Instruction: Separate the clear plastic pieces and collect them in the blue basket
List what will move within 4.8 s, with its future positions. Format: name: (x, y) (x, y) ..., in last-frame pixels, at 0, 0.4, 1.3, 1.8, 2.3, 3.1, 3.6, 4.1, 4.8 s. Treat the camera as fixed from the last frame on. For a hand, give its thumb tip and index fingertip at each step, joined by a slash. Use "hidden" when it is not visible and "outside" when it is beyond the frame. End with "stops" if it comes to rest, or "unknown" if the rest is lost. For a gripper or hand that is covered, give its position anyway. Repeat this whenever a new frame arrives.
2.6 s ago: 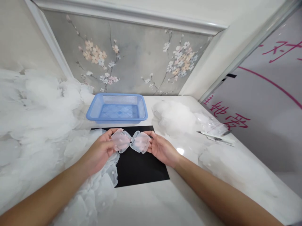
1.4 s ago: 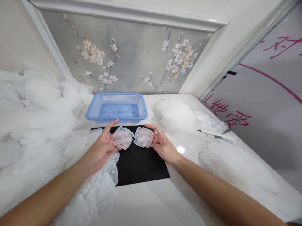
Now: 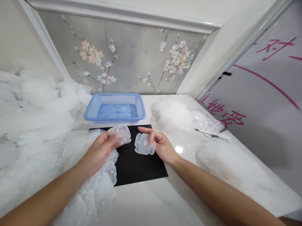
clear plastic piece: (120, 136) (121, 139) (122, 141) (128, 151) hidden hidden hidden hidden hidden
clear plastic piece: (145, 144) (146, 146) (143, 142) (133, 150) (141, 149) (154, 149) (158, 146) (152, 149) hidden
clear plastic piece: hidden hidden hidden hidden hidden (135, 137) (142, 143) (139, 140) hidden
clear plastic piece: hidden hidden hidden hidden (108, 158) (119, 142) (121, 140) (117, 143) (118, 143)
left hand: (122, 132)/(123, 134) (122, 132)/(124, 134) (118, 129)/(126, 130) (122, 139)/(127, 130) (104, 165)/(111, 161) (120, 136)/(117, 135) (120, 140)/(120, 132) (115, 136)/(116, 135) (112, 129)/(120, 130)
right hand: (144, 141)/(151, 144) (145, 142)/(150, 143) (146, 136)/(149, 140) (137, 144)/(142, 140) (114, 169)/(114, 160) (140, 137)/(143, 137) (150, 136)/(150, 140) (144, 139)/(143, 132) (136, 147)/(134, 139)

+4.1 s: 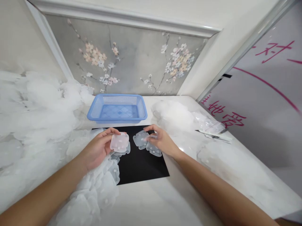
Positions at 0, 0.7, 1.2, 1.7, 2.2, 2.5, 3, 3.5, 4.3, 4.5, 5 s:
clear plastic piece: (120, 142) (121, 142) (136, 139) (139, 136) hidden hidden hidden hidden hidden hidden hidden
clear plastic piece: (123, 149) (123, 149) (122, 147) (124, 143) (122, 142) (125, 143) (125, 145) (124, 146) (134, 144) (135, 142) (138, 137)
clear plastic piece: hidden hidden hidden hidden hidden hidden hidden hidden hidden (113, 155) (129, 149)
left hand: (118, 135)/(119, 134) (115, 128)/(123, 129) (121, 144)/(127, 133) (124, 141)/(125, 142) (117, 128)/(124, 131) (117, 128)/(127, 132) (118, 130)/(128, 133) (129, 147)/(128, 134) (120, 156)/(122, 153) (117, 154)/(115, 158) (126, 139)/(123, 141)
right hand: (146, 139)/(145, 132) (138, 146)/(136, 139) (140, 134)/(144, 138) (145, 133)/(143, 131) (142, 138)/(148, 143) (136, 150)/(130, 137) (136, 148)/(133, 132) (133, 150)/(128, 137) (139, 135)/(136, 137) (140, 134)/(137, 136) (144, 131)/(141, 132)

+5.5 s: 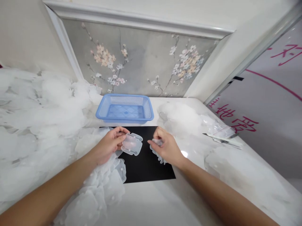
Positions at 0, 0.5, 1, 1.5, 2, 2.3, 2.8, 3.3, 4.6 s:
clear plastic piece: (132, 144) (140, 138) (142, 138) (142, 138) (144, 134) hidden hidden hidden hidden
clear plastic piece: hidden (120, 148) (120, 148) (119, 149) (129, 144) (129, 142) (138, 146) (143, 140) hidden
left hand: (130, 134)/(128, 134) (122, 139)/(129, 136) (120, 143)/(121, 150) (121, 141)/(123, 147) (128, 134)/(122, 137) (126, 128)/(128, 133) (117, 140)/(126, 140) (110, 141)/(118, 146) (118, 131)/(107, 140)
right hand: (149, 140)/(155, 143) (147, 137)/(145, 137) (148, 135)/(145, 134) (148, 135)/(145, 134) (150, 132)/(149, 134) (143, 145)/(141, 135) (145, 139)/(140, 145) (150, 133)/(156, 143) (103, 183)/(113, 143)

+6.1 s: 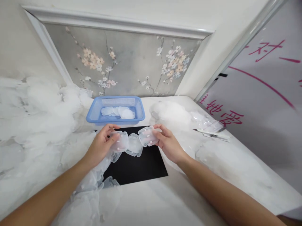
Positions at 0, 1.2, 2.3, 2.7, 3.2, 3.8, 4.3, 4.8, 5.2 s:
clear plastic piece: (119, 141) (127, 141) (123, 141) (130, 142) hidden hidden hidden hidden hidden
clear plastic piece: (149, 136) (147, 135) (146, 141) (138, 141) (149, 153) (159, 149) (160, 150) (160, 148) hidden
clear plastic piece: hidden hidden hidden hidden (121, 142) (117, 135) (121, 135) (122, 136) (124, 139)
clear plastic piece: (134, 144) (134, 144) (134, 144) (134, 144) (134, 144) (139, 137) (139, 137) (150, 146) (155, 154)
left hand: (122, 133)/(120, 130) (127, 147)/(130, 135) (118, 128)/(125, 131) (115, 132)/(125, 126) (120, 143)/(126, 135) (119, 130)/(118, 130) (118, 135)/(120, 126) (113, 144)/(121, 127) (114, 146)/(124, 129)
right hand: (152, 129)/(153, 130) (149, 136)/(147, 131) (150, 132)/(150, 141) (138, 136)/(142, 133) (138, 149)/(138, 143) (145, 134)/(143, 133) (144, 135)/(143, 133) (152, 137)/(155, 139) (141, 141)/(147, 142)

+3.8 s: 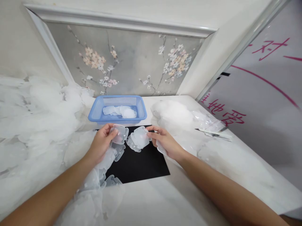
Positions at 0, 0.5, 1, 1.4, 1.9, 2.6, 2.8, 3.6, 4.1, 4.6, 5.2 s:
clear plastic piece: (119, 134) (123, 134) (124, 134) (126, 137) (132, 151) (137, 148) (179, 137) hidden hidden hidden hidden
clear plastic piece: (141, 136) (141, 136) (152, 145) (157, 153) hidden hidden hidden hidden hidden hidden hidden
clear plastic piece: (135, 142) (135, 142) (135, 142) (135, 142) (135, 142) (135, 142) (135, 142) (132, 144) (122, 133) (123, 136) (129, 142)
clear plastic piece: hidden hidden hidden hidden hidden hidden (137, 144) (136, 145) (138, 144) (140, 145) (153, 160)
left hand: (122, 129)/(120, 129) (120, 133)/(122, 125) (115, 143)/(123, 126) (117, 145)/(126, 127) (130, 152)/(136, 139) (128, 149)/(137, 141) (128, 145)/(135, 139) (129, 138)/(125, 142) (120, 126)/(116, 130) (121, 126)/(117, 132) (126, 131)/(123, 138)
right hand: (147, 133)/(145, 132) (147, 134)/(145, 132) (154, 135)/(157, 138) (143, 140)/(149, 140) (140, 147)/(142, 149) (143, 142)/(147, 146) (164, 120)/(165, 123) (140, 139)/(142, 146) (146, 143)/(140, 143) (148, 143)/(145, 144) (140, 140)/(138, 141)

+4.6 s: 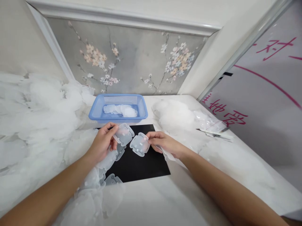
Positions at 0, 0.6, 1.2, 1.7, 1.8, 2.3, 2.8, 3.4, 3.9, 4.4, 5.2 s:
clear plastic piece: (124, 134) (130, 141) (135, 143) (137, 138) (129, 123) hidden hidden hidden hidden hidden hidden
clear plastic piece: (140, 144) (154, 159) (149, 153) (151, 145) (142, 128) hidden hidden hidden hidden hidden hidden
clear plastic piece: hidden hidden hidden (118, 151) (117, 151) (115, 140) (114, 131) (124, 134) (126, 136) (125, 137) (128, 139)
clear plastic piece: hidden hidden hidden hidden hidden hidden (105, 178) (142, 145) (143, 145) (141, 145) (144, 135)
left hand: (122, 125)/(118, 131) (127, 130)/(124, 137) (132, 147)/(136, 138) (120, 146)/(123, 142) (118, 148)/(119, 145) (117, 134)/(112, 138) (115, 125)/(115, 129) (124, 133)/(123, 131) (117, 143)/(126, 131) (122, 142)/(126, 132) (127, 140)/(127, 134)
right hand: (148, 142)/(145, 143) (141, 139)/(139, 140) (142, 133)/(144, 136) (138, 127)/(144, 134) (131, 115)/(137, 121) (127, 110)/(124, 111) (104, 190)/(100, 191) (144, 141)/(142, 138) (150, 140)/(142, 137) (148, 141)/(141, 138) (149, 134)/(148, 131)

